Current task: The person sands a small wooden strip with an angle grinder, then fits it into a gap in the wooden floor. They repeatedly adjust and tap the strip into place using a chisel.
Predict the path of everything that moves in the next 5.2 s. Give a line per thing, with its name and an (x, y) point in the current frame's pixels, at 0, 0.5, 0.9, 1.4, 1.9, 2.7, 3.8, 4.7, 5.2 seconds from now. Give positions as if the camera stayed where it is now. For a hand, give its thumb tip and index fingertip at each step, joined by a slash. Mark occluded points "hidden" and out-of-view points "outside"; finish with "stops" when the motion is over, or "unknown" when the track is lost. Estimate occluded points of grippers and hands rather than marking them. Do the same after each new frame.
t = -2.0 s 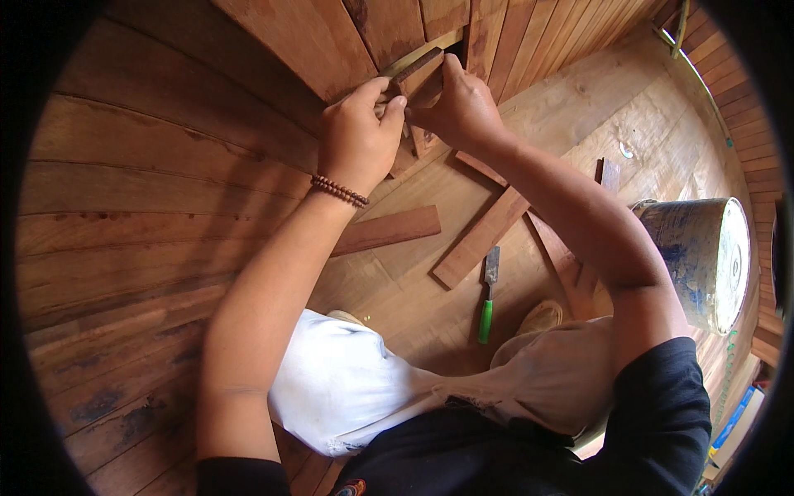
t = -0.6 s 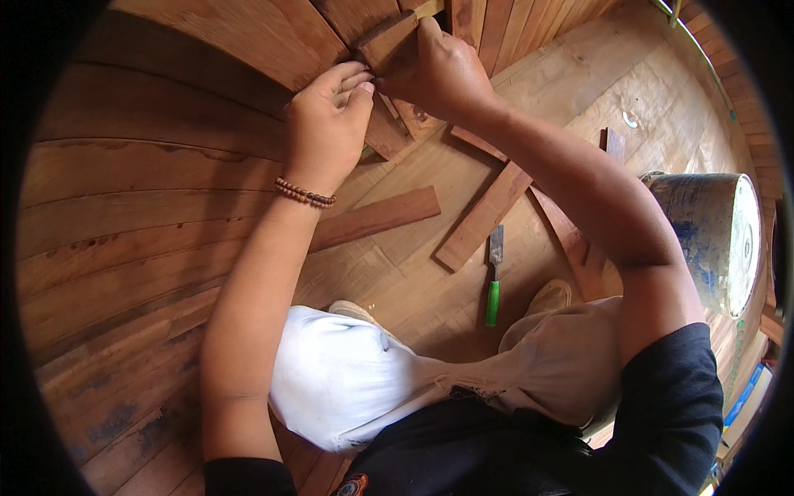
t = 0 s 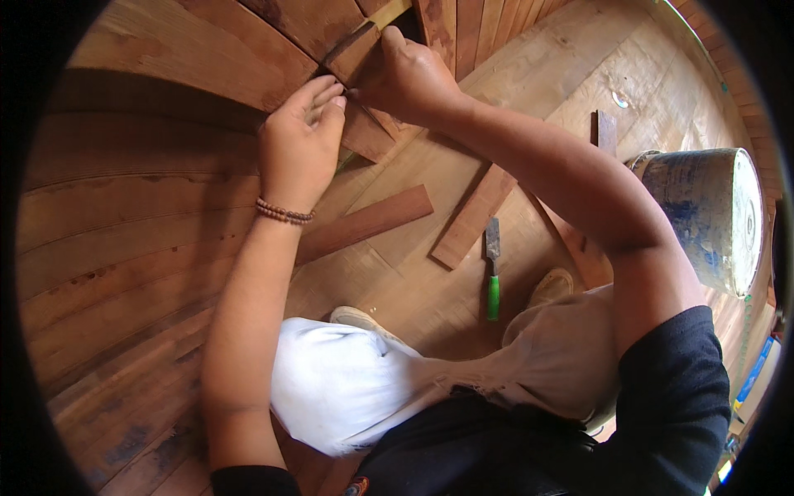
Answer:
long reddish-brown wooden plank: (479, 210) (479, 210) (479, 210) (479, 210) (479, 210) (491, 186) (513, 153) (467, 151) (517, 163)
left hand: (338, 98)/(332, 79) (328, 104)/(327, 66) (331, 112)/(327, 85) (314, 137)/(297, 151) (408, 111)/(398, 93) (367, 87)/(371, 69) (403, 109)/(400, 75) (404, 111)/(401, 76) (403, 109)/(401, 85)
right hand: (351, 93)/(387, 53) (348, 99)/(385, 52) (350, 101)/(377, 56) (349, 104)/(377, 52) (384, 100)/(394, 71) (461, 196)/(476, 201) (608, 148)/(580, 139) (576, 150)/(540, 131) (596, 159)/(556, 120)

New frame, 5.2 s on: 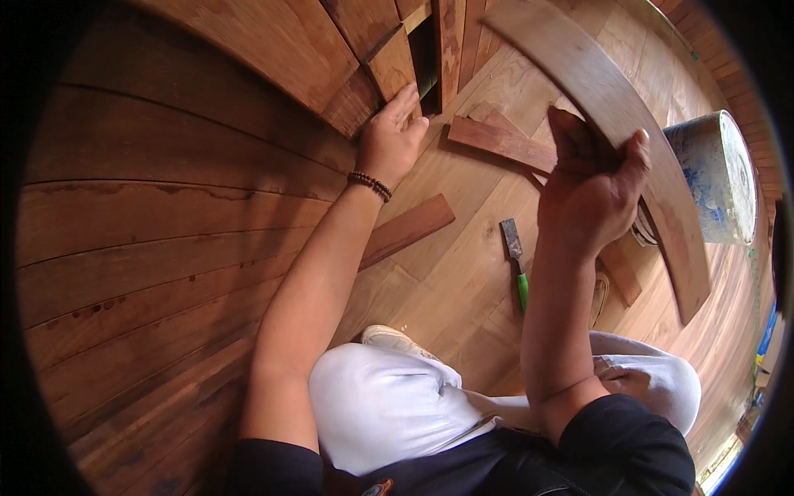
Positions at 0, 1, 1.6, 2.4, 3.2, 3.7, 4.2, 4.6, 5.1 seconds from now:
short wooden plank with a dark knot: (397, 74) (389, 59) (380, 95) stops
long reddish-brown wooden plank: (624, 124) (538, 138) (582, 136) (518, 97) (458, 57) (511, 93) (482, 96) (457, 61) (483, 76)
left hand: (425, 116)/(418, 92) (423, 114)/(416, 94) (345, 144)/(336, 145) (374, 118)/(369, 119) (376, 110)/(348, 116) (376, 112)/(350, 117) (376, 113)/(356, 115) (372, 112)/(350, 113) (379, 108)/(355, 110)
right hand: (625, 136)/(587, 107) (526, 112)/(490, 113) (496, 108)/(470, 102) (545, 120)/(522, 80) (495, 72)/(472, 47) (504, 76)/(483, 48) (506, 91)/(482, 56) stops

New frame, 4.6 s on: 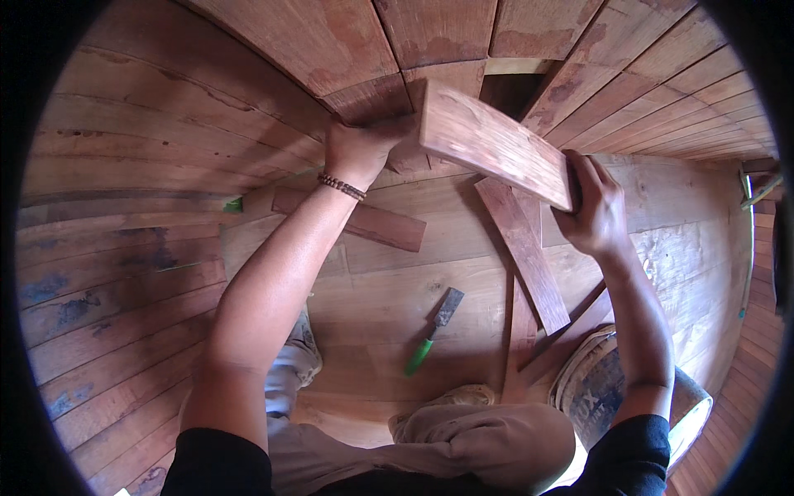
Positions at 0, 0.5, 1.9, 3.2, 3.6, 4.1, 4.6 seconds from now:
long reddish-brown wooden plank: (506, 149) (510, 189) (493, 301) (491, 303) (491, 304) (487, 307) (529, 240)
left hand: (415, 114)/(398, 97) (422, 116)/(404, 98) (362, 83)/(356, 77) (369, 72)/(360, 52) (383, 94)/(365, 80) (376, 96)/(378, 79) (377, 109)/(383, 106)
right hand: (554, 202)/(566, 154) (554, 200)/(568, 153) (482, 335)/(491, 318) (477, 343)/(489, 327) (478, 342)/(489, 326) (484, 348)/(497, 324) (542, 300)/(549, 263)

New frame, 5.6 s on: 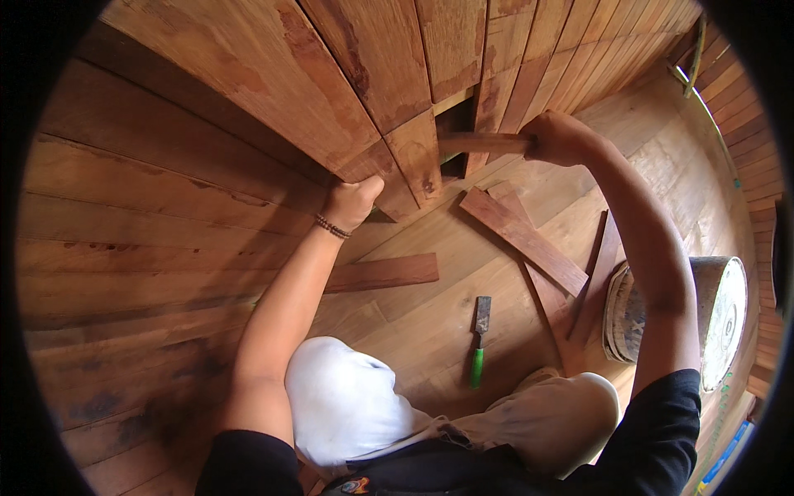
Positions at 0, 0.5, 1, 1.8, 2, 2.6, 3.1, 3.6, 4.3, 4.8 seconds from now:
long reddish-brown wooden plank: (494, 143) (505, 127) (505, 175) (520, 184) (554, 164) (527, 123) (520, 120) (539, 112) (528, 119) (530, 265)
right hand: (530, 155)/(528, 143) (541, 113)/(562, 97) (552, 133)/(572, 138) (558, 141)/(583, 163) (613, 130)/(611, 140) (600, 88)/(581, 100) (586, 76)/(572, 88) (625, 78)/(604, 80) (614, 66)/(591, 77) (513, 190)/(535, 167)

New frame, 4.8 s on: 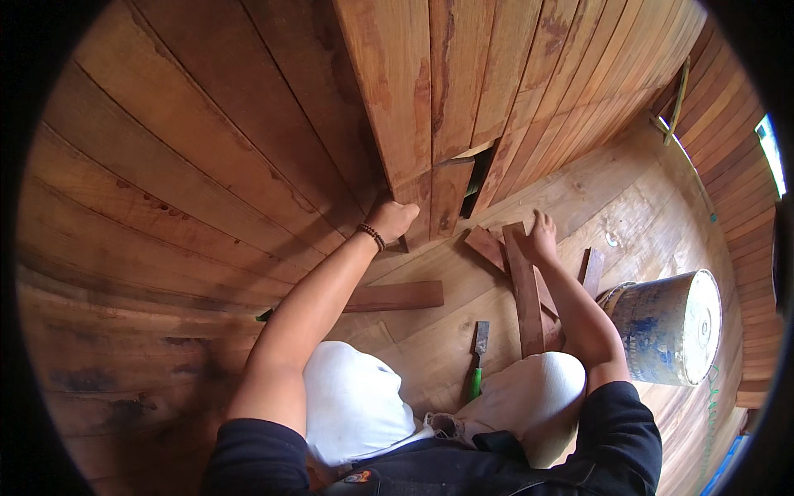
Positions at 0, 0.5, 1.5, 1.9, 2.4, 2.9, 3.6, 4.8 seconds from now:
short wooden plank with a dark knot: (448, 198) (449, 197) (448, 203) (450, 203) (450, 203) (449, 201) (451, 187) (430, 227)
left hand: (414, 205)/(409, 213) (414, 205)/(408, 211) (411, 211)/(405, 214) (409, 209)/(401, 213) (407, 210)/(403, 211) (404, 214)/(400, 215) (409, 204)/(405, 212) (424, 159)/(375, 136)
right hand: (511, 228)/(530, 210) (450, 191)/(457, 179) (439, 193)/(439, 178) (439, 194)/(434, 177) (443, 197)/(440, 187) (453, 194)/(451, 189) (435, 192)/(458, 169) (439, 237)/(444, 230)

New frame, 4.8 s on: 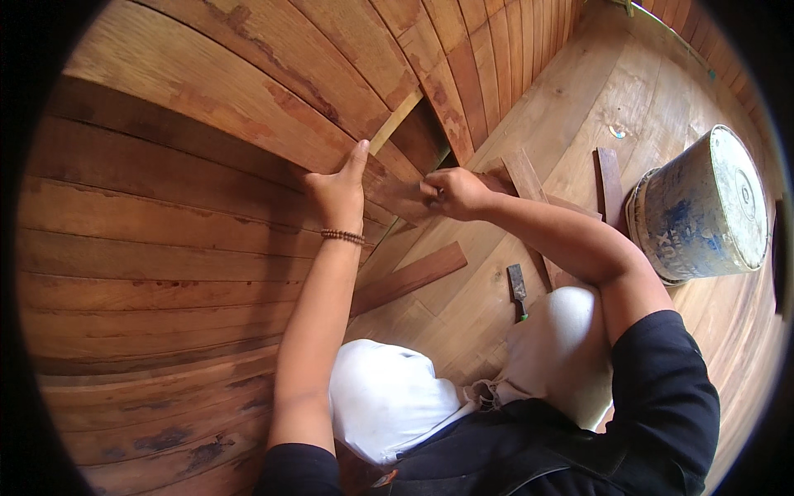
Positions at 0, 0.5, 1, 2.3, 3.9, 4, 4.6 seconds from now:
short wooden plank with a dark knot: (412, 198) (463, 269) (486, 266) (498, 234) (482, 326) stops
chisel with a green handle: (520, 301) (520, 301) (520, 301) (520, 301) (473, 248) (470, 236) (463, 226)
left hand: (362, 144)/(316, 145) (347, 168)/(338, 169) (371, 183)/(363, 206) (312, 158)/(305, 137) (397, 203)/(387, 219) stops
right hand: (425, 204)/(430, 195) (468, 283)/(461, 278) (492, 271)/(488, 240) (509, 262)/(499, 221) (486, 266)/(487, 256) (480, 252)/(479, 240) (478, 238)/(471, 227)

